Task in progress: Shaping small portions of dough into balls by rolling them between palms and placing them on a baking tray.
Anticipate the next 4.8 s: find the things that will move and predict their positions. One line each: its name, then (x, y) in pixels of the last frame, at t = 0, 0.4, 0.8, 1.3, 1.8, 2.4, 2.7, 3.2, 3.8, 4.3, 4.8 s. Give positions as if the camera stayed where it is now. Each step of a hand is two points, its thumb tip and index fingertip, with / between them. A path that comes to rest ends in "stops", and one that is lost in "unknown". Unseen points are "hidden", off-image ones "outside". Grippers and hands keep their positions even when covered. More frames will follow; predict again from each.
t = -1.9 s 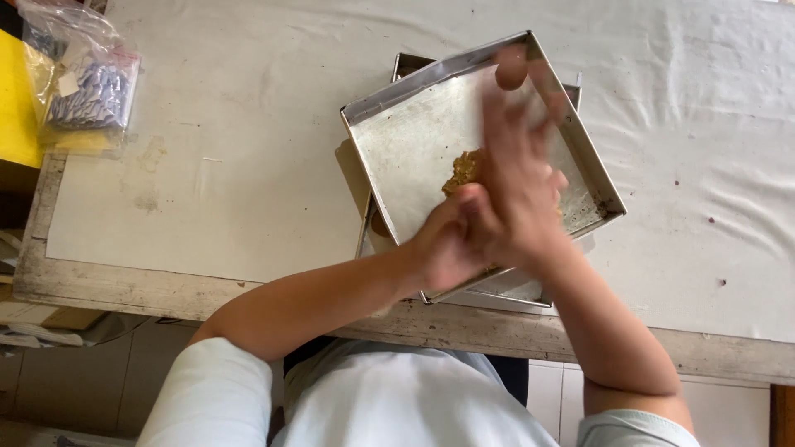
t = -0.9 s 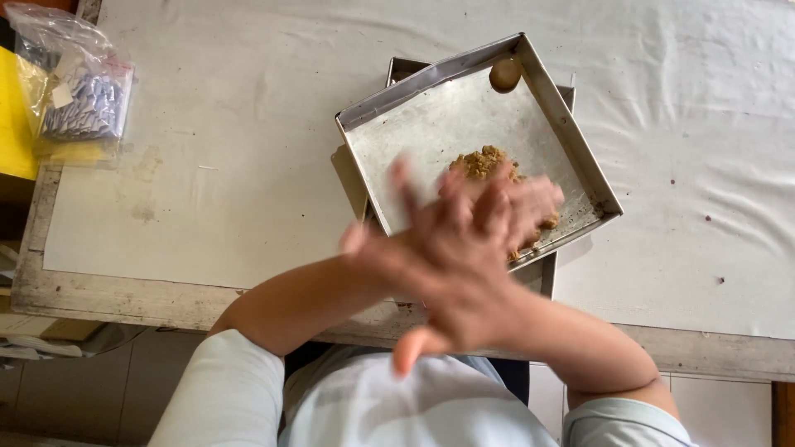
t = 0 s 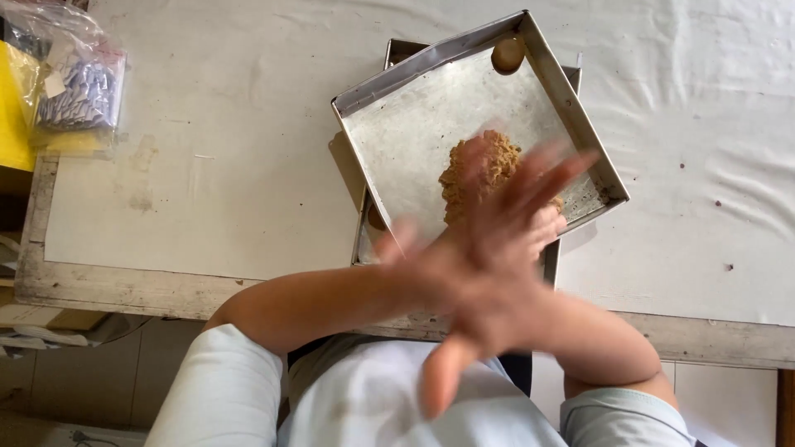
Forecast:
smooth round dough ball: hidden hidden hidden (431, 187) (414, 175) (423, 181) (424, 180) (418, 186) (426, 187) (429, 201) (419, 192)
left hand: (425, 305)/(461, 170) (501, 235)/(528, 181) (462, 145)/(523, 170) (423, 125)/(487, 123) (400, 116)/(473, 113) (408, 119)/(478, 114) (412, 121)/(480, 113) (399, 115)/(478, 108) (403, 117)/(477, 110) (403, 119)/(474, 108) (391, 115)/(467, 100)
right hand: (411, 401)/(362, 249) (494, 329)/(467, 126) (513, 218)/(500, 103) (438, 199)/(434, 167) (430, 225)/(410, 181) (432, 238)/(411, 187) (430, 239)/(412, 189) (437, 233)/(424, 165) (441, 228)/(431, 156) (441, 210)/(441, 198) (429, 237)/(411, 180)

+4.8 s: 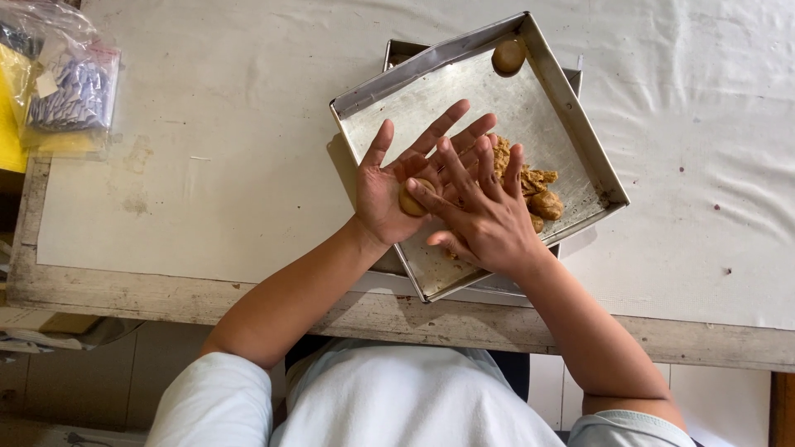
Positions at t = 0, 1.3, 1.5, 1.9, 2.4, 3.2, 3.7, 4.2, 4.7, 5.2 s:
smooth round dough ball: (416, 197) (414, 195) (412, 194) (414, 195) (416, 197) (427, 214) (420, 197) (420, 196) (420, 197) (420, 204)
left hand: (388, 120)/(465, 105) (379, 118)/(460, 99) (377, 116)/(455, 96) (374, 116)/(457, 97) (379, 119)/(458, 99) (405, 122)/(493, 125) (385, 118)/(464, 103) (383, 119)/(465, 102) (381, 118)/(464, 103) (389, 122)/(468, 106)
right hand: (426, 243)/(408, 185) (436, 240)/(427, 179) (434, 233)/(429, 176) (432, 232)/(423, 181) (432, 238)/(423, 174) (423, 230)/(427, 183) (423, 254)/(406, 193) (422, 257)/(403, 195) (420, 261)/(404, 196) (432, 239)/(421, 172)

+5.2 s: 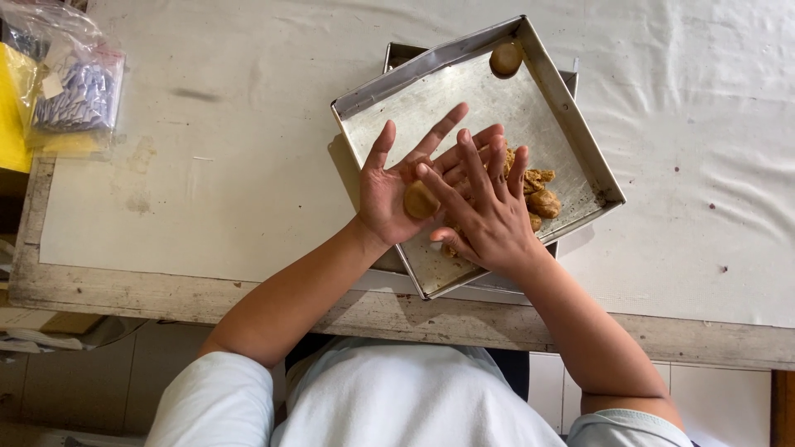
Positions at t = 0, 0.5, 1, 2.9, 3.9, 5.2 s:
smooth round dough ball: (420, 200) (425, 209) (478, 170) (470, 75) stops
small brown dough portion: (543, 202) (543, 202) (543, 202) (543, 202) (566, 175) (510, 173)
left hand: (389, 120)/(467, 104) (397, 123)/(479, 113) (394, 138)/(434, 116) (482, 193)/(503, 173) (476, 193)/(491, 148) (478, 176)/(480, 164)
right hand: (432, 235)/(421, 170) (441, 210)/(425, 188) (487, 172)/(490, 139) (754, 57)/(789, 33) (575, 177)/(564, 140) (502, 175)/(498, 160)

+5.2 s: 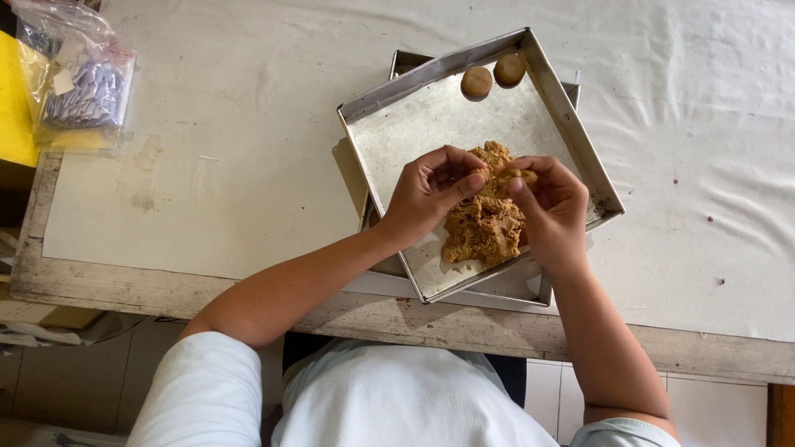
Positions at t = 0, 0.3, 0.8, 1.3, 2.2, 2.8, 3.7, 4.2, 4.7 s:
small brown dough portion: (513, 179) (517, 173) (524, 175) (505, 185) (534, 171) (580, 155) (579, 149) (627, 144) (542, 146)
left hand: (482, 181)/(484, 168) (485, 179)/(490, 161) (495, 197)/(499, 160) (483, 184)/(488, 173) (491, 203)/(501, 196) (474, 180)/(492, 164) (457, 152)/(452, 108) (200, 76)/(157, 46) (436, 196)/(448, 152)
right hand: (505, 180)/(502, 166) (504, 182)/(516, 153) (505, 190)/(516, 154) (494, 196)/(498, 173) (537, 171)/(530, 155) (587, 147)/(568, 134) (594, 142)/(578, 120) (635, 133)/(631, 122) (561, 158)/(552, 113)

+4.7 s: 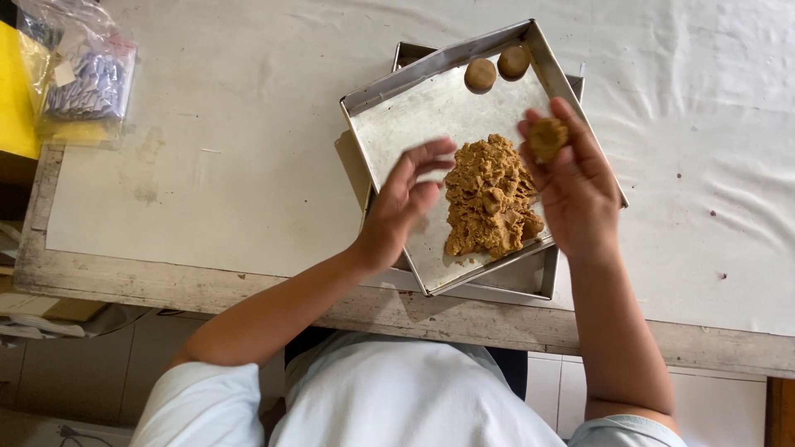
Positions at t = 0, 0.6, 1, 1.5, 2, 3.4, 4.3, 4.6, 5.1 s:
small brown dough portion: (545, 138) (442, 190) hidden hidden hidden hidden (414, 183) (417, 183) (412, 187)
left hand: (438, 188)/(451, 145) (450, 126)/(475, 158) (462, 136)/(508, 154) (437, 129)/(509, 126) (448, 201)/(487, 150) (443, 165)/(487, 125) (405, 121)/(472, 120) (404, 117)/(476, 115) (392, 120)/(467, 118)
right hand: (564, 150)/(555, 105) (455, 189)/(455, 95) (430, 194)/(457, 84) (401, 289)/(385, 157) (424, 291)/(448, 142) (430, 295)/(410, 167) (419, 234)/(409, 180) (437, 254)/(419, 189) (425, 248)/(410, 177)

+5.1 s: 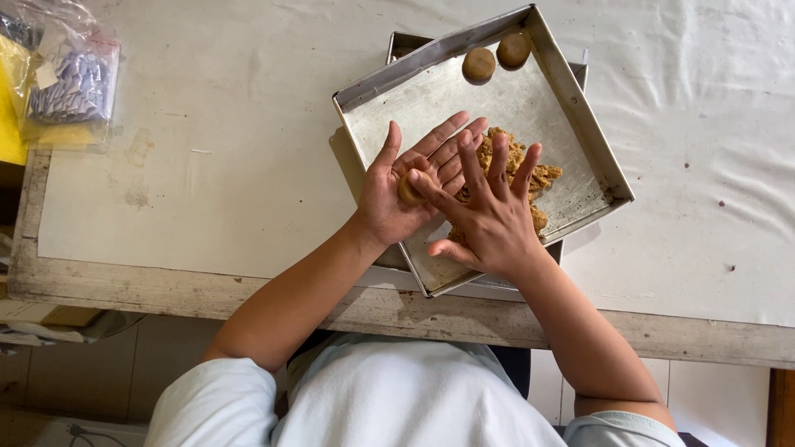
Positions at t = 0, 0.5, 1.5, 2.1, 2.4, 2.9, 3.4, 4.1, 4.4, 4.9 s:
small brown dough portion: (410, 189) (410, 190) (416, 184) (426, 209) (416, 207) (397, 203) (399, 204) (400, 205) (391, 208) (397, 205)
right hand: (425, 252)/(408, 178) (426, 250)/(413, 175) (421, 254)/(403, 189) (421, 214)/(417, 198) (401, 240)/(397, 208) (411, 256)/(392, 201) (399, 252)/(384, 204) (424, 254)/(408, 195) (405, 252)/(387, 197) (418, 248)/(404, 191)

